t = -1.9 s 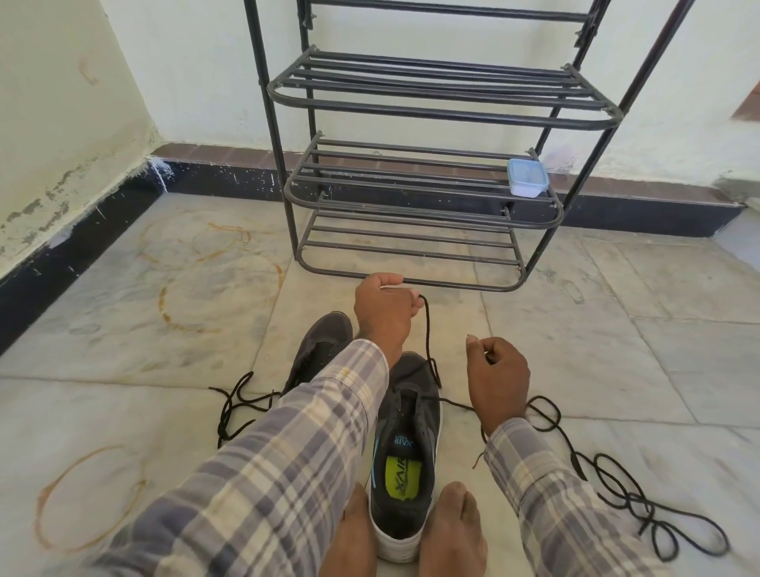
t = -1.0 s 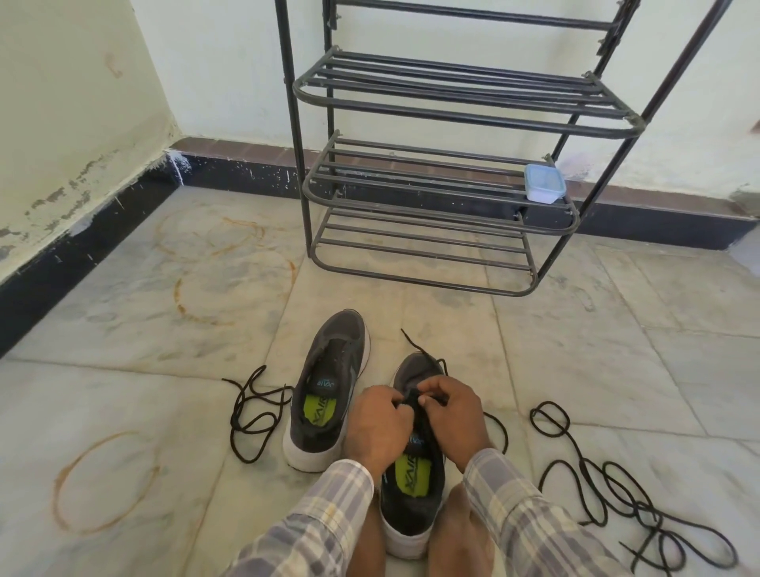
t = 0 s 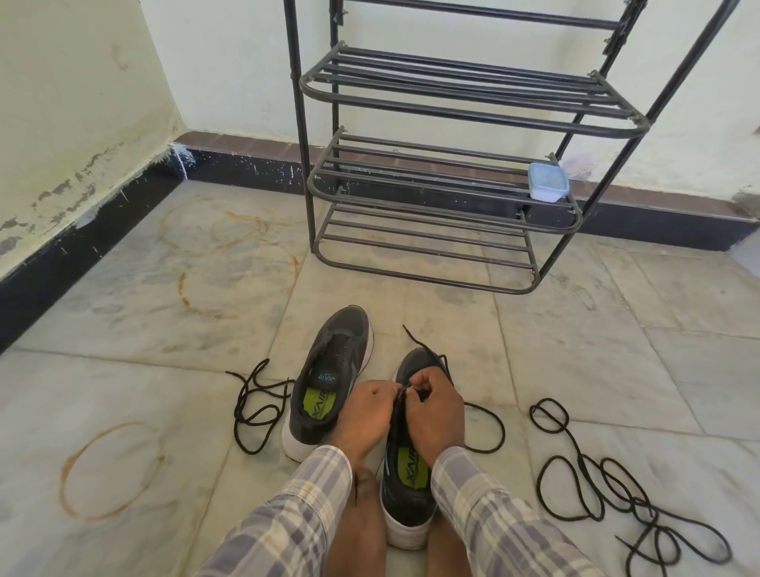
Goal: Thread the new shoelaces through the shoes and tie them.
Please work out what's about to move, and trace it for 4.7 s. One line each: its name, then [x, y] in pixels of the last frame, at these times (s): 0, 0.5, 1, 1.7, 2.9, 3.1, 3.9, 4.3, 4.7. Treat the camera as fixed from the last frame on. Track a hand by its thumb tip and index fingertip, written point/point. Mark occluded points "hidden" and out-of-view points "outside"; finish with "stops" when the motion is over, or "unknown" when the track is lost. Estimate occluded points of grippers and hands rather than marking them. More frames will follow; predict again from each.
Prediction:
black shoelace: [411, 387] [402, 376] [400, 352] [409, 386] [450, 375] [443, 353] [411, 354] [400, 363] [403, 352]
left hand: [394, 389]/[413, 400] [369, 331]/[379, 325] [361, 259]/[377, 266] [373, 375]/[366, 367] [394, 350]/[401, 342] [417, 333]/[428, 336] [393, 308]/[405, 326] [380, 312]/[394, 325] [380, 327]/[373, 334]
right hand: [410, 391]/[408, 383] [410, 405]/[409, 382] [420, 399]/[420, 380] [438, 399]/[447, 382] [457, 340]/[455, 341] [437, 316]/[430, 311] [413, 340]/[406, 345] [407, 366]/[399, 367] [418, 368]/[417, 361]

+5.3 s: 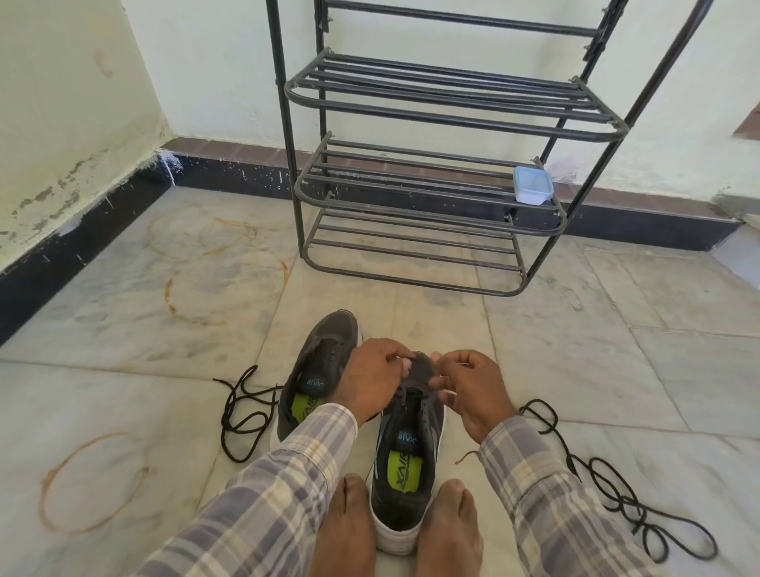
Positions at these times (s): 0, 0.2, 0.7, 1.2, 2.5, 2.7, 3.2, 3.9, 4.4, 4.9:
black shoelace: [406, 371] [411, 379] [384, 374] [385, 375] [384, 373] [385, 374] [443, 413] [455, 416] [448, 427] [404, 371]
left hand: [403, 358]/[413, 359] [414, 353]/[417, 359] [424, 387]/[426, 396] [424, 391]/[422, 391] [421, 390]/[421, 392] [421, 393]/[423, 394] [414, 406]/[412, 367] [404, 404]/[395, 363] [405, 400]/[398, 370] [415, 306]/[431, 309]
right hand: [429, 359]/[440, 361] [408, 425]/[427, 403] [440, 434]/[424, 417] [438, 434]/[423, 414] [433, 407]/[424, 408] [434, 410]/[427, 412] [455, 384]/[460, 405] [515, 394]/[520, 410] [479, 388]/[491, 402] [401, 401]/[408, 382]

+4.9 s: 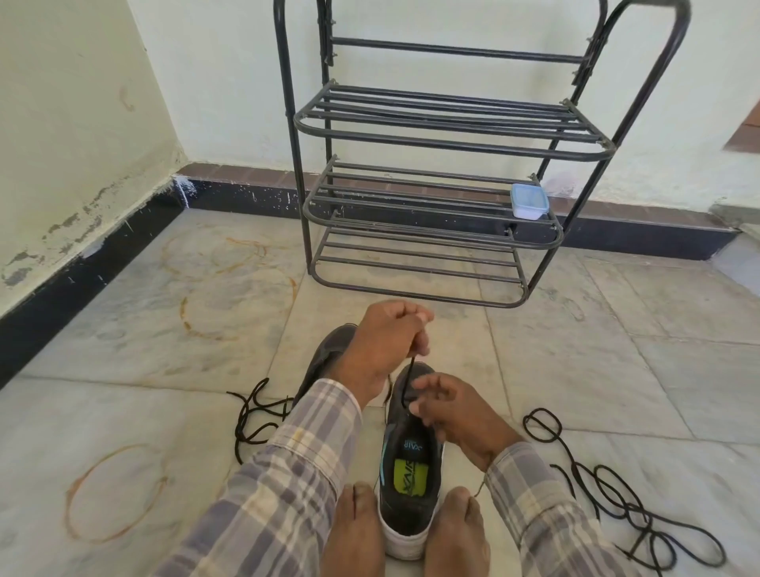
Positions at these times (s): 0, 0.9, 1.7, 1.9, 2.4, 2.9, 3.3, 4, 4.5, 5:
black shoelace: [408, 381] [432, 363] [423, 401] [424, 407] [427, 408] [430, 411] [432, 416] [450, 428] [467, 418] [464, 432]
left hand: [418, 318]/[433, 320] [417, 338]/[403, 332] [416, 382]/[420, 382] [416, 401]/[419, 399] [426, 412]/[429, 416] [428, 409]/[430, 412] [431, 408]/[428, 404] [415, 420]/[409, 375] [409, 418]/[398, 373] [408, 419]/[398, 375]
right hand: [407, 410]/[413, 392] [424, 369]/[417, 383] [441, 436]/[433, 425] [439, 435]/[427, 428] [440, 434]/[424, 425] [439, 434]/[430, 426] [441, 441]/[429, 427] [472, 401]/[474, 406] [528, 364]/[539, 392] [485, 431]/[499, 443]

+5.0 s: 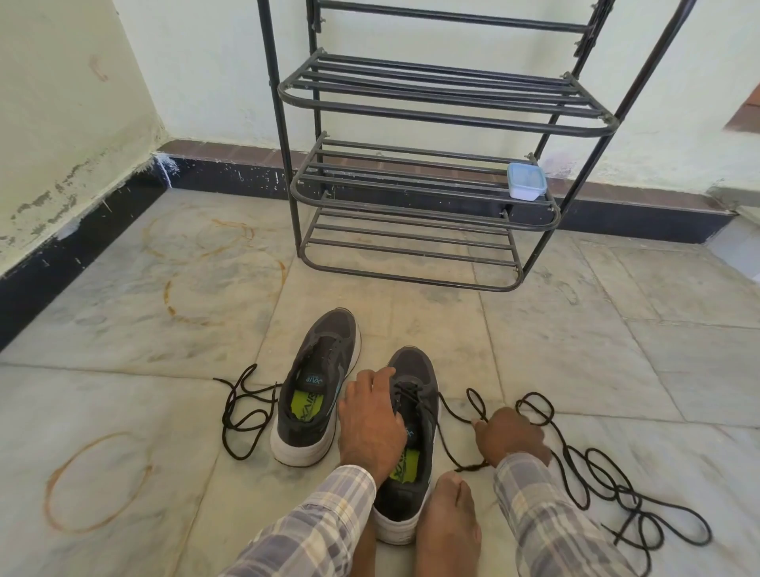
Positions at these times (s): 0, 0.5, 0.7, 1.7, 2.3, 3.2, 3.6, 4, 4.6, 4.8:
black shoelace: [456, 416] [456, 416] [457, 416] [444, 406] [398, 394] [457, 394] [395, 391] [382, 390] [381, 377] [385, 379]
left hand: [399, 404]/[390, 360] [401, 405]/[392, 361] [400, 404]/[391, 360] [396, 401]/[394, 397] [384, 409]/[397, 404] [386, 405]/[403, 397] [384, 393]/[395, 398] [343, 340]/[356, 337] [321, 296]/[345, 300] [362, 321]/[363, 337]
right hand: [477, 416]/[492, 428] [495, 428]/[504, 425] [495, 427]/[510, 425] [454, 363]/[451, 354] [404, 389]/[398, 391] [396, 391]/[395, 392] [399, 390]/[396, 389] [407, 412]/[401, 397] [415, 405]/[422, 396] [425, 409]/[434, 402]

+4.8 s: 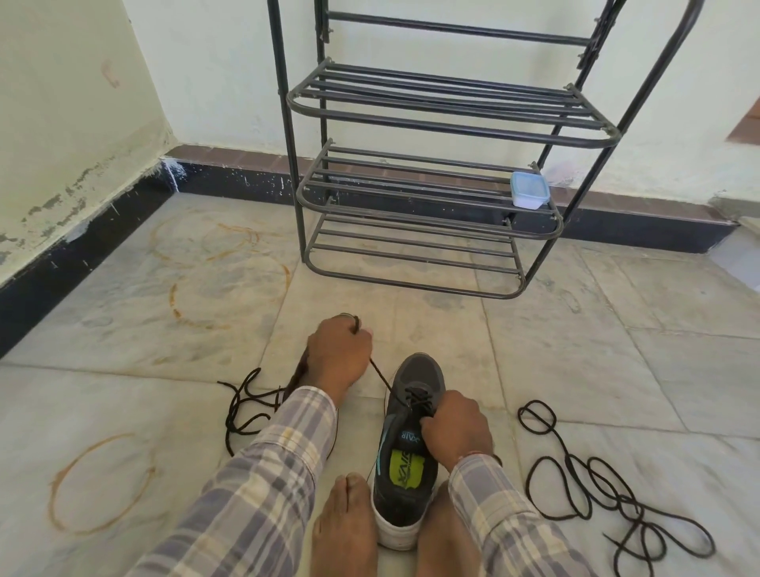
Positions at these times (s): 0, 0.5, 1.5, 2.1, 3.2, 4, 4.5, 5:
black shoelace: [388, 384] [435, 399] [451, 395] [408, 389] [404, 398] [393, 398] stops
left hand: [366, 327]/[367, 343] [389, 353]/[386, 346] [425, 353]/[437, 354] [415, 365]/[405, 365] [399, 409]/[398, 423] [385, 417]/[404, 415] [384, 419]/[405, 415] [386, 421]/[398, 414]
right hand: [427, 415]/[437, 409] [458, 333]/[462, 336] [456, 339]/[457, 328] [420, 382]/[403, 360] [410, 407]/[407, 412] [406, 407]/[404, 411] stops

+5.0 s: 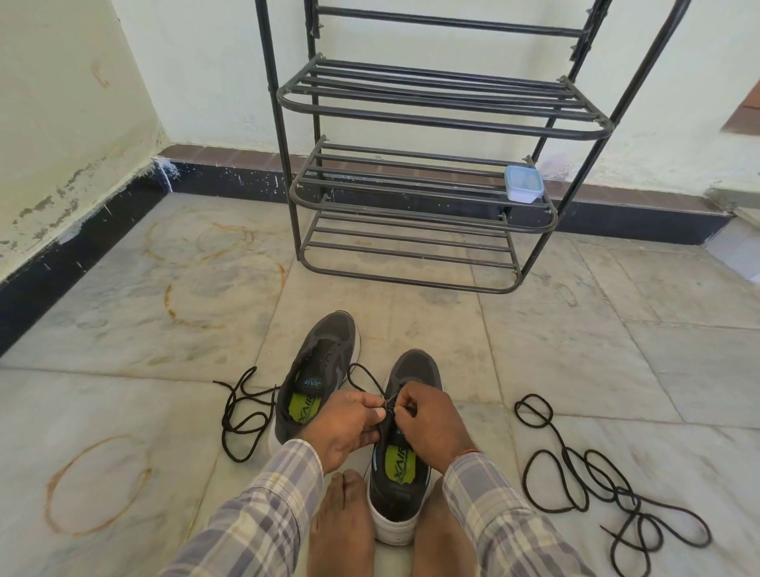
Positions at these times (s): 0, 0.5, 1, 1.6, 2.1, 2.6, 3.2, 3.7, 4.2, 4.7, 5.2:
black shoelace: [388, 396] [384, 394] [384, 394] [387, 395] [382, 385] [389, 394] [403, 397] [401, 397] [390, 378] [382, 394] [382, 396]
left hand: [382, 417]/[394, 410] [372, 413]/[392, 406] [379, 414]/[394, 406] [382, 410]/[394, 408] [353, 358]/[366, 354] [387, 370]/[392, 386] [386, 396]/[373, 381] [383, 383]/[374, 391] [368, 223]/[395, 235] [399, 306]/[416, 299] [398, 357]/[404, 341]
right hand: [398, 405]/[398, 410] [399, 402]/[397, 406] [400, 403]/[397, 408] [402, 415]/[400, 409] [398, 420]/[401, 404] [397, 419]/[404, 396] [421, 415]/[417, 397] [420, 416]/[421, 399] [418, 413]/[420, 398] [418, 351]/[410, 360] [402, 374]/[401, 365]

